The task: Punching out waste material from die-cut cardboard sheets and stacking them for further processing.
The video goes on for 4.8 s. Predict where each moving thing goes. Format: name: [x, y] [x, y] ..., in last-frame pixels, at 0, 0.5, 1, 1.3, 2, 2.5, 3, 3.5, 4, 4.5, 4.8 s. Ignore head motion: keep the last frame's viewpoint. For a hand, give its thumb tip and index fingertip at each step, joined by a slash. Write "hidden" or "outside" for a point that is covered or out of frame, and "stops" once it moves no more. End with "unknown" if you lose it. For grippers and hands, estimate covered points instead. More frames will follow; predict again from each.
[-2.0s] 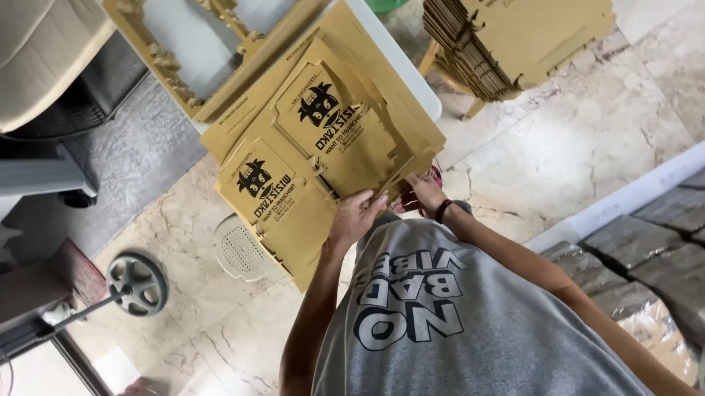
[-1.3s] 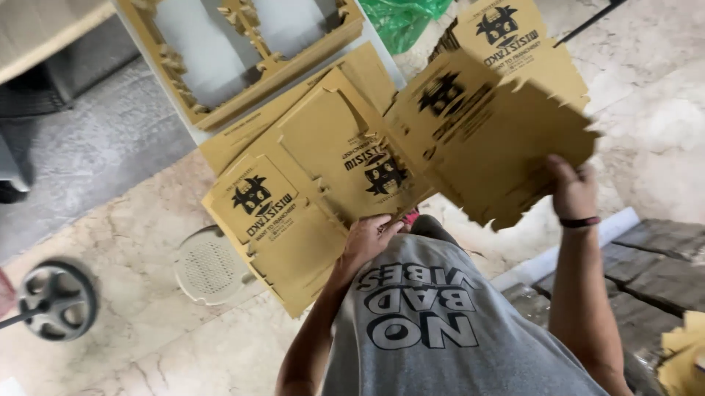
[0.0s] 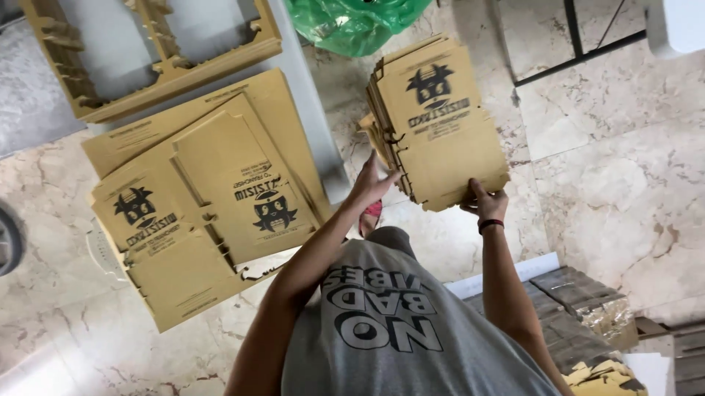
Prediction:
bunch of printed cardboard box blanks: [443, 130] [444, 121] [439, 119] [424, 124] [378, 164] stops
bunch of die-cut cardboard sheet frames: [204, 215] [204, 215] [204, 215] [204, 215] [197, 223] [197, 222] [206, 223] [181, 231] [189, 238] [198, 236] [192, 233]
left hand: [402, 172]/[374, 149] [416, 140]/[393, 115] [412, 152]/[377, 133] [326, 217]/[334, 197] [131, 319]/[133, 312] [137, 303]/[141, 298] [150, 301]/[139, 289] [154, 279]/[123, 256] [236, 268]/[195, 229] [217, 263]/[196, 227] [224, 275]/[229, 271]
right hand: [471, 176]/[481, 183] [458, 181]/[463, 203] [492, 156]/[504, 143] [460, 164]/[478, 154] [322, 229]/[322, 215] [322, 233]/[323, 213] [329, 231]/[332, 218] [281, 272]/[275, 269] [208, 283]/[213, 297] [216, 280]/[222, 279] [225, 281]/[238, 279]

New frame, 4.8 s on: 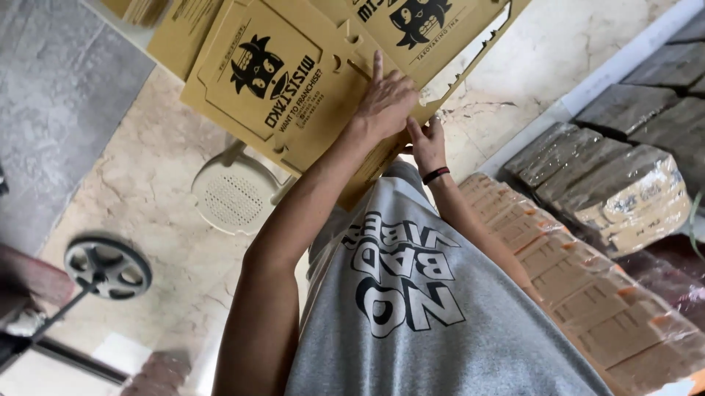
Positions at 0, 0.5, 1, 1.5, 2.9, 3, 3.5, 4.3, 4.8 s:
bunch of die-cut cardboard sheet frames: [358, 55] [343, 66] [336, 52] [354, 54] [348, 54] [347, 52] [347, 82] [327, 114] [323, 116]
left hand: [404, 111]/[406, 104] [402, 107]/[404, 104] [401, 97]/[401, 107] [397, 132]/[348, 85] [366, 131]/[353, 92] [371, 134]/[354, 82] [342, 164]/[371, 138] [370, 208]/[371, 143] [353, 175]/[373, 132]
right hand: [409, 117]/[415, 115] [401, 115]/[412, 115] [395, 133]/[429, 114] [393, 125]/[397, 130] [395, 126]/[402, 145] [392, 116]/[397, 133] [365, 179]/[365, 188] [351, 193]/[354, 194] [363, 197]/[355, 212]

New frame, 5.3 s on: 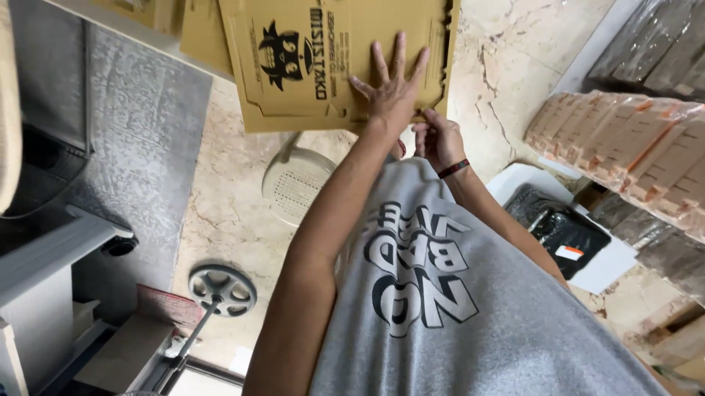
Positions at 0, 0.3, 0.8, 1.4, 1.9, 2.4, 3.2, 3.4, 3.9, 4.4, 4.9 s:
bunch of die-cut cardboard sheet frames: [347, 22] outside outside outside outside outside outside outside outside outside outside
left hand: [380, 96]/[427, 48] [413, 108]/[416, 38] [387, 93]/[419, 38] [430, 52]/[410, 54] [457, 79]/[440, 72] [436, 69]/[429, 89] [438, 57]/[436, 63] [446, 54]/[437, 67] [466, 18]/[403, 14] [428, 84]/[427, 90] [416, 117]/[415, 127]
right hand: [427, 109]/[414, 129] [422, 99]/[418, 122] [422, 102]/[412, 122] [423, 108]/[413, 129] [462, 137]/[465, 134] outside outside outside outside outside outside

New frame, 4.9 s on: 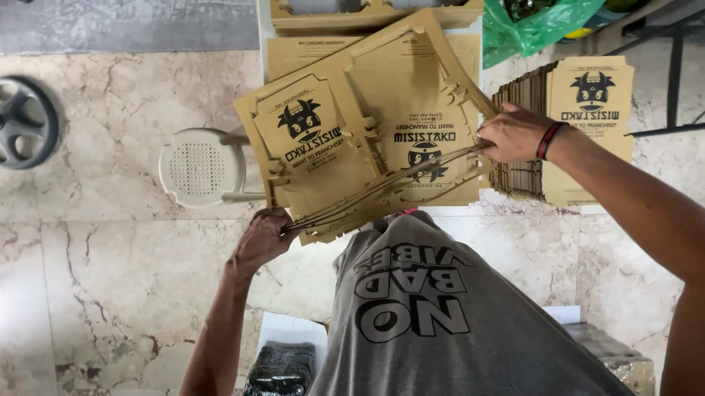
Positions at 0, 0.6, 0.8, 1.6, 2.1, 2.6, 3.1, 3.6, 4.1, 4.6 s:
bunch of die-cut cardboard sheet frames: [369, 132] [351, 102] [322, 42] [352, 72] [374, 94] [380, 94] [402, 100] [454, 73] [494, 55] [542, 28]
left hand: [299, 234]/[292, 237] [241, 172]/[241, 193] [182, 65]/[158, 107] unknown
right hand: [482, 150]/[488, 150] [498, 90]/[508, 90] unknown

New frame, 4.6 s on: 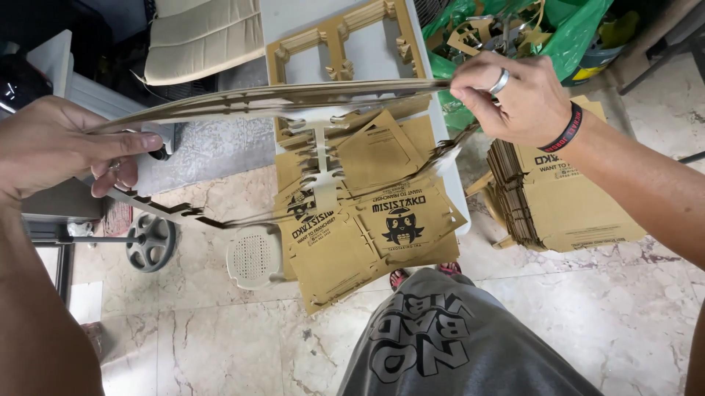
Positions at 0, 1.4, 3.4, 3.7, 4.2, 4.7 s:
bunch of die-cut cardboard sheet frames: [319, 137] [306, 164] hidden [330, 61] [344, 75] [345, 78]
left hand: [165, 143]/[146, 173] [170, 165]/[145, 191] unknown
right hand: [460, 85]/[460, 87] [430, 152]/[454, 160] outside [404, 72]/[407, 54] [418, 105]/[421, 99] [433, 40]/[440, 37]

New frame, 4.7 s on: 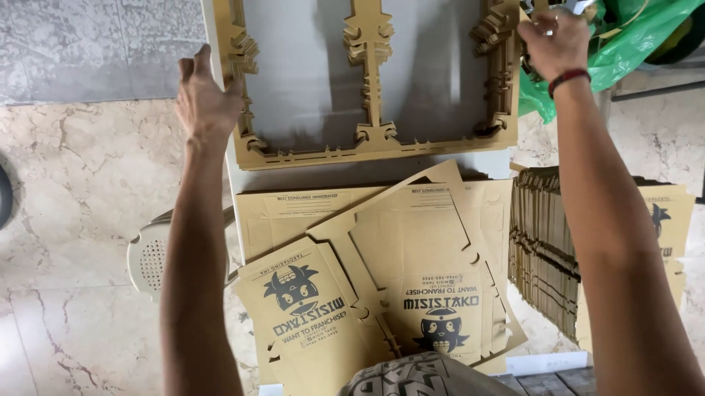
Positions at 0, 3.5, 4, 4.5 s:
bunch of die-cut cardboard sheet frames: [370, 61] hidden [380, 74] [384, 115]

